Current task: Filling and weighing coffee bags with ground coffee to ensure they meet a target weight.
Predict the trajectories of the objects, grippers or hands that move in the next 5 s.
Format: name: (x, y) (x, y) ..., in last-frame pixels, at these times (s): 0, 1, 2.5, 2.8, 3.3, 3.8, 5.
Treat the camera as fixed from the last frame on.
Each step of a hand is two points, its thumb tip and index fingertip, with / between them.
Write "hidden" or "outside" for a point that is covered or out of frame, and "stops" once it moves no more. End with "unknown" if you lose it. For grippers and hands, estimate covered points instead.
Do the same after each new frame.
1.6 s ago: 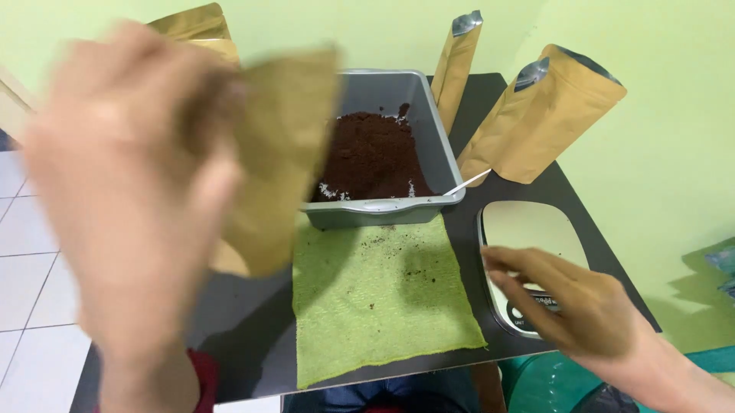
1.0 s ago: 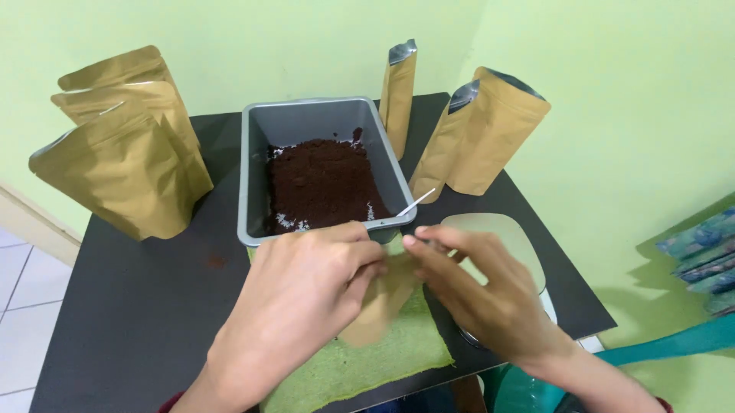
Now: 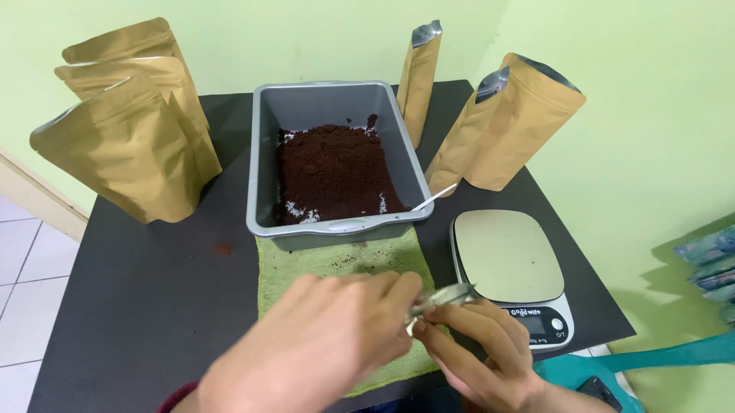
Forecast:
kraft paper pouch with foil lining: (434, 304) (441, 310) (430, 309) (453, 263) (423, 223) (368, 154) (336, 92)
left hand: (398, 328)/(386, 327) (398, 358)/(364, 373) (442, 391)/(498, 249) (480, 334)/(483, 190) (452, 219)/(433, 188) (374, 147)/(370, 143) (346, 166)/(295, 78)
right hand: (424, 322)/(421, 323) (429, 338)/(416, 349) (562, 301)/(531, 285) (535, 302)/(692, 209) (441, 260)/(438, 229) (407, 290)/(447, 194) (343, 116)/(319, 13)

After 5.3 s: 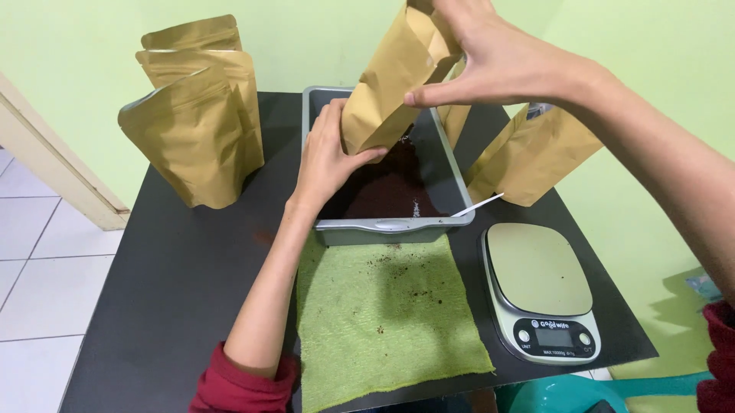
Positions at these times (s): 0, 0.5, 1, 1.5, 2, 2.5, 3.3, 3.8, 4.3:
kraft paper pouch with foil lining: (393, 78) (399, 74) (434, 90) (441, 88) (444, 95) (409, 83) (405, 81) (428, 96) (400, 146)
left hand: (387, 149)/(356, 111) (393, 158)/(337, 83) (393, 160)/(342, 85) (374, 151)/(362, 116) (353, 154)/(350, 153) (401, 161)/(355, 81) (392, 159)/(347, 83) (396, 170)/(364, 87) (369, 98)/(385, 92)
right hand: (411, 99)/(401, 21) (403, 61)/outside (429, 57)/(459, 18) (436, 59)/(470, 11) (447, 43)/(494, 25) (415, 76)/(432, 3) (404, 92)/(431, 19) (422, 134)/(463, 52) (501, 219)/(494, 161)

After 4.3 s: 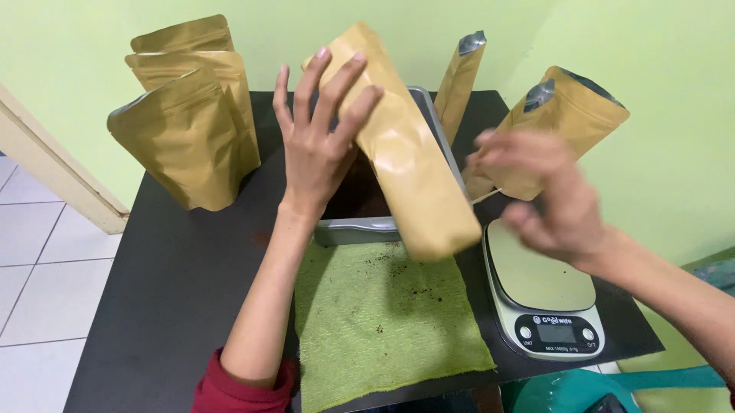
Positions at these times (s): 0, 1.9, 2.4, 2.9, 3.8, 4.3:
kraft paper pouch with foil lining: (396, 143) hidden (492, 106) (502, 104) stops
kraft paper pouch with foil lining: (181, 140) (192, 139) (188, 138) (115, 123) (467, 295) (448, 301)
left hand: (362, 96)/(377, 89) (154, 115)/(141, 96) (131, 129)/(148, 108) (8, 46)/(36, 59) (475, 271)/(439, 276) (437, 275)/(405, 285)

